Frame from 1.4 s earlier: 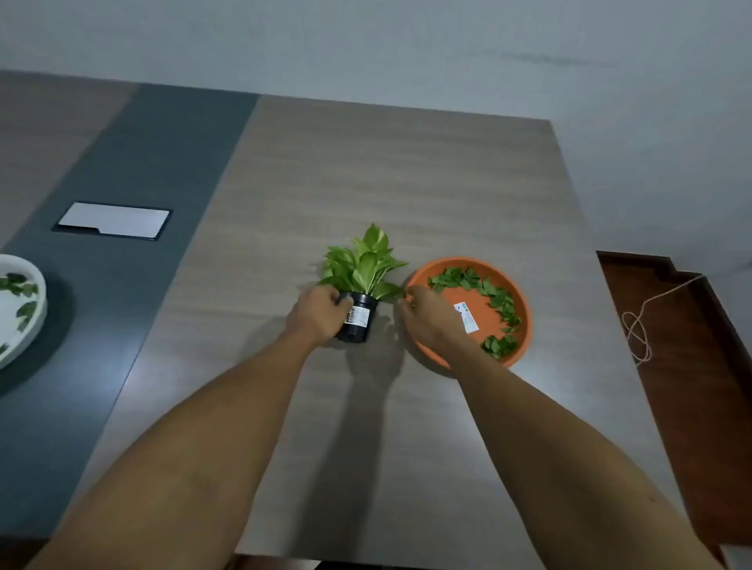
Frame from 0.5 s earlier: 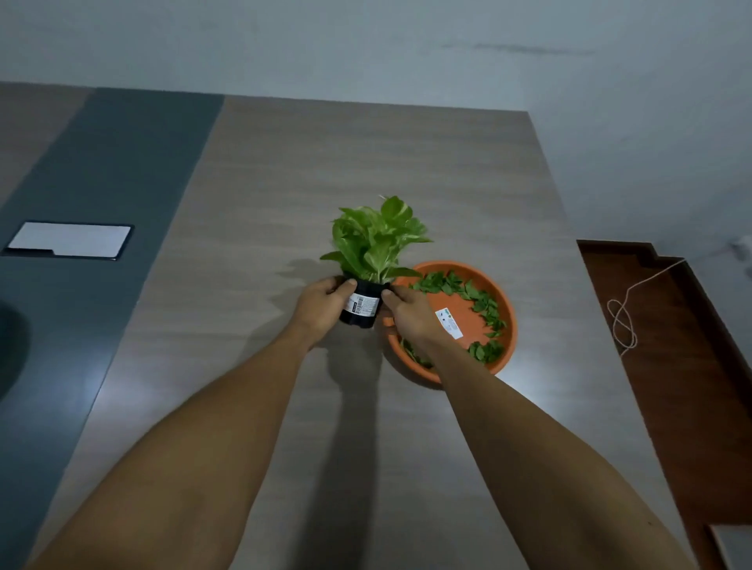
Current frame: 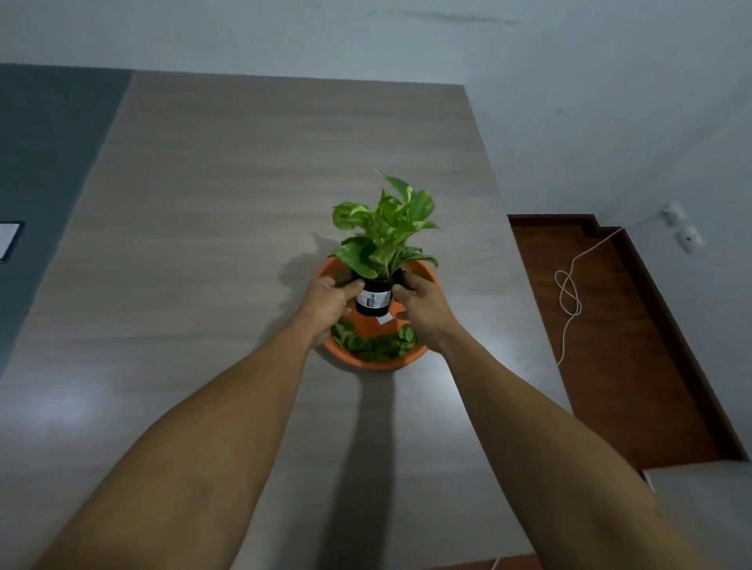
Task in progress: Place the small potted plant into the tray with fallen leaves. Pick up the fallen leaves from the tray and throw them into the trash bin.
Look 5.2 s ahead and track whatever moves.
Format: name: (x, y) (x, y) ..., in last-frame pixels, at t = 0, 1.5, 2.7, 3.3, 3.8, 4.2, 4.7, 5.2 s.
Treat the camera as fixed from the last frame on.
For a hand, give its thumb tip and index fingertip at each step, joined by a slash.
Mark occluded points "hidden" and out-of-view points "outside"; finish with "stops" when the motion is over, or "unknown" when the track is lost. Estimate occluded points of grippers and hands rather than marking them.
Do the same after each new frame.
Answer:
small green plant in black pot: (381, 244) (387, 270) stops
bunch of fallen green leaves: (355, 343) (355, 343) (364, 340) (373, 334) (483, 364) (632, 415) (649, 457) (539, 452)
bunch of fallen green leaves: (394, 343) (394, 343) (399, 336) (416, 336) (529, 373) (681, 422) (682, 453) (553, 447)
left hand: (362, 282)/(363, 273) (363, 345)/(349, 319) (362, 343)/(375, 344) (375, 334)/(376, 327) (482, 362)/(479, 354) (630, 412)/(621, 403) (644, 454)/(641, 447) (540, 452)/(537, 445)
right hand: (397, 286)/(390, 275) (402, 339)/(415, 331) (401, 341)/(388, 340) (411, 335)/(412, 328) (513, 366)/(515, 362) (651, 410)/(656, 406) (661, 444)/(663, 442) (548, 445)/(545, 441)

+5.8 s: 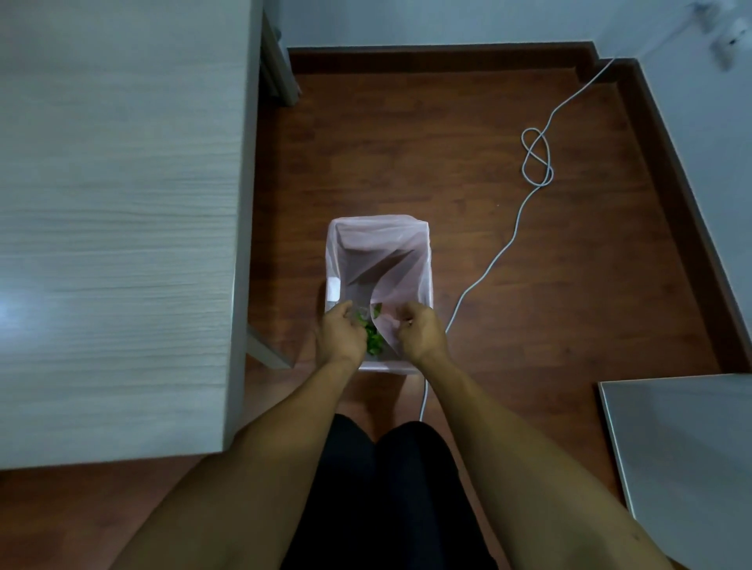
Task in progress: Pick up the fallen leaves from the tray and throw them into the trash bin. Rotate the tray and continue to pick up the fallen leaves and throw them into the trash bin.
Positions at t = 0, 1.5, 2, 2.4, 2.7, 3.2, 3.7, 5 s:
left hand: (354, 322)/(352, 305) outside outside outside outside outside outside outside
right hand: (409, 330)/(394, 320) outside outside outside outside outside outside outside

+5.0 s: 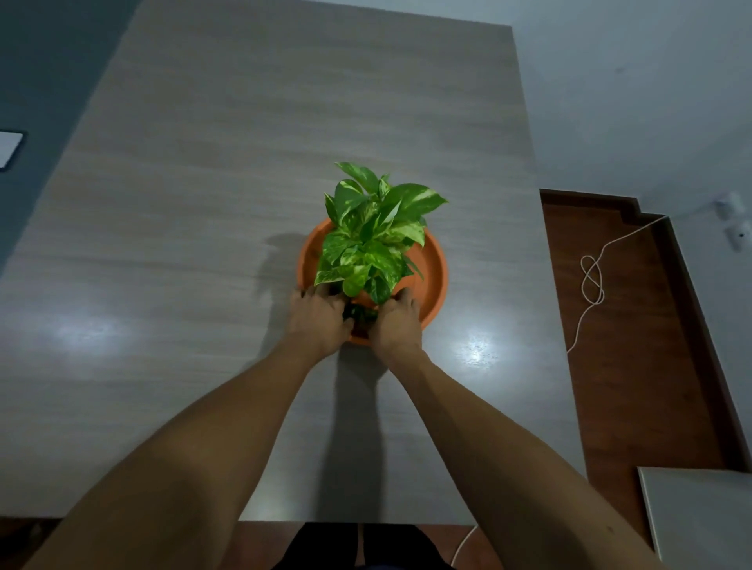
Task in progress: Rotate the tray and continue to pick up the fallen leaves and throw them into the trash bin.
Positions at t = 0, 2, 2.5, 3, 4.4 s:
bunch of fallen green leaves: (351, 313) hidden hidden (346, 312) (366, 326)
bunch of fallen green leaves: (369, 315) hidden hidden (384, 318) (429, 330)

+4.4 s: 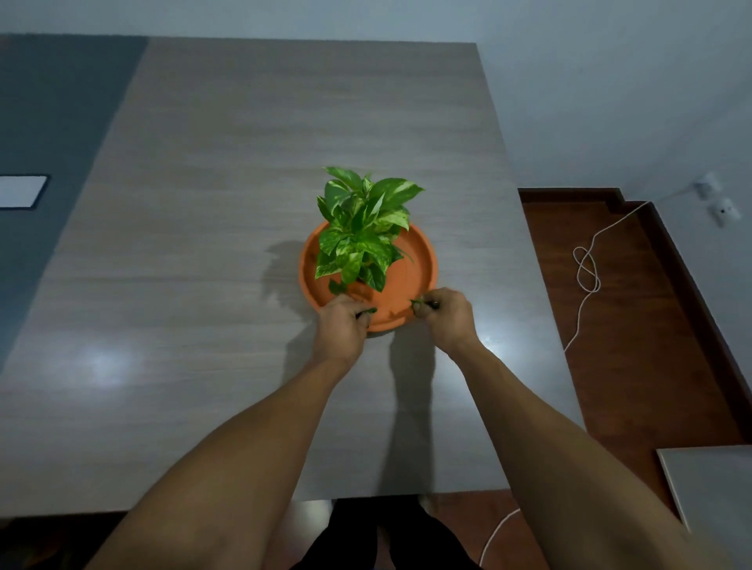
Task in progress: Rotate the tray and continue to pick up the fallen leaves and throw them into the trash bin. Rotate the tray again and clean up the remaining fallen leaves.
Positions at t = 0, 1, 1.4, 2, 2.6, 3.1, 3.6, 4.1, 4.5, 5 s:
bunch of fallen green leaves: (365, 311) (674, 414) (595, 426) (531, 418) hidden hidden hidden hidden hidden hidden
bunch of fallen green leaves: (422, 304) (710, 428) (616, 423) (534, 425) hidden hidden hidden hidden hidden hidden
left hand: (366, 319)/(371, 307) (675, 420)/(668, 409) (599, 435)/(596, 426) (522, 410)/(522, 401) (545, 412)/(545, 396) (591, 422)/(586, 409) (639, 411)/(623, 390) (463, 352)/(451, 334) (322, 317)/(319, 314) (310, 304)/(305, 293)
right hand: (419, 309)/(420, 315) (699, 430)/(706, 436) (614, 429)/(617, 433) (552, 414)/(544, 410) (581, 418)/(571, 414) (618, 430)/(605, 421) (696, 428)/(674, 415) (542, 355)/(524, 341) (417, 321)/(428, 302) (388, 320)/(421, 299)

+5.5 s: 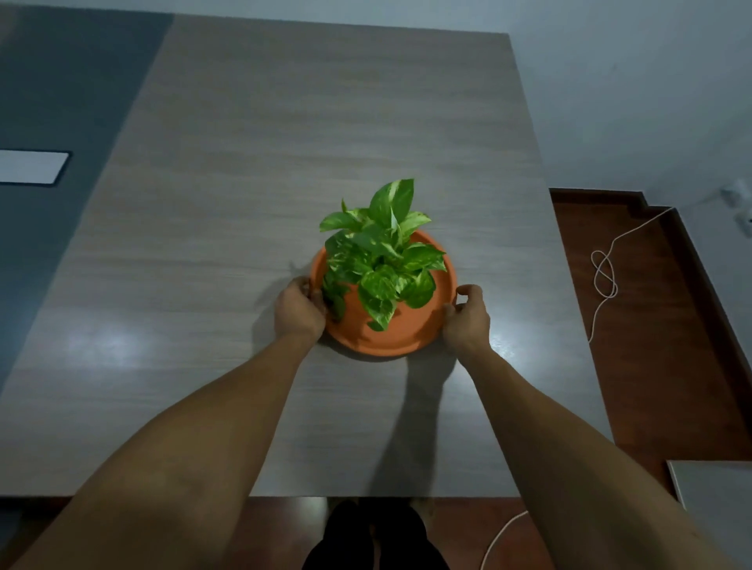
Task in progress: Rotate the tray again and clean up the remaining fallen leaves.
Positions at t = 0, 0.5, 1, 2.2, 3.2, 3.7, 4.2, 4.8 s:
round orange tray: (383, 291) (381, 285) (383, 273) (389, 279) stops
bunch of fallen green leaves: hidden (349, 307) (349, 307) (373, 313) (374, 313) (375, 315) (373, 310) (431, 346)
bunch of fallen green leaves: hidden (379, 325) (379, 325) (398, 315) (408, 303) (402, 312) (409, 304) (477, 340)
left hand: (316, 290)/(315, 287) (316, 302)/(314, 297) (341, 320)/(342, 316) (380, 323)/(364, 320) (362, 318)/(371, 319) (362, 313)/(374, 316) (357, 317)/(368, 322) (415, 336)/(423, 335)
right hand: (453, 305)/(459, 292) (449, 306)/(451, 281) (437, 311)/(440, 286) (387, 327)/(383, 303) (417, 310)/(403, 302) (390, 326)/(393, 313) (416, 308)/(402, 301) (464, 337)/(461, 336)

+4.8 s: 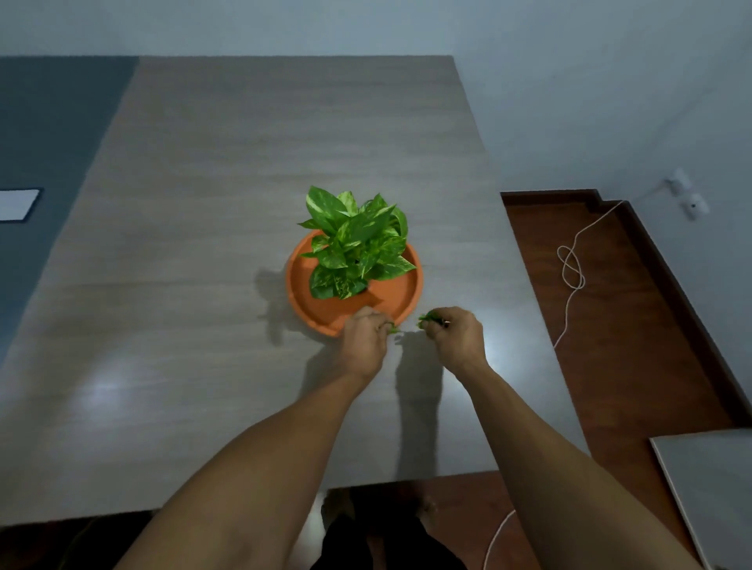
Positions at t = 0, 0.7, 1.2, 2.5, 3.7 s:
bunch of fallen green leaves: (394, 330) (626, 375) (622, 405) (523, 408) (523, 408)
bunch of fallen green leaves: (431, 319) (665, 376) (657, 401) (525, 415) (525, 415)
left hand: (382, 327)/(390, 326) (625, 368)/(625, 365) (618, 407)/(620, 402) (520, 399)/(519, 393) (602, 384)/(589, 372)
right hand: (429, 324)/(427, 324) (650, 380)/(653, 386) (642, 406)/(663, 419) (544, 402)/(544, 407) (646, 385)/(632, 385)

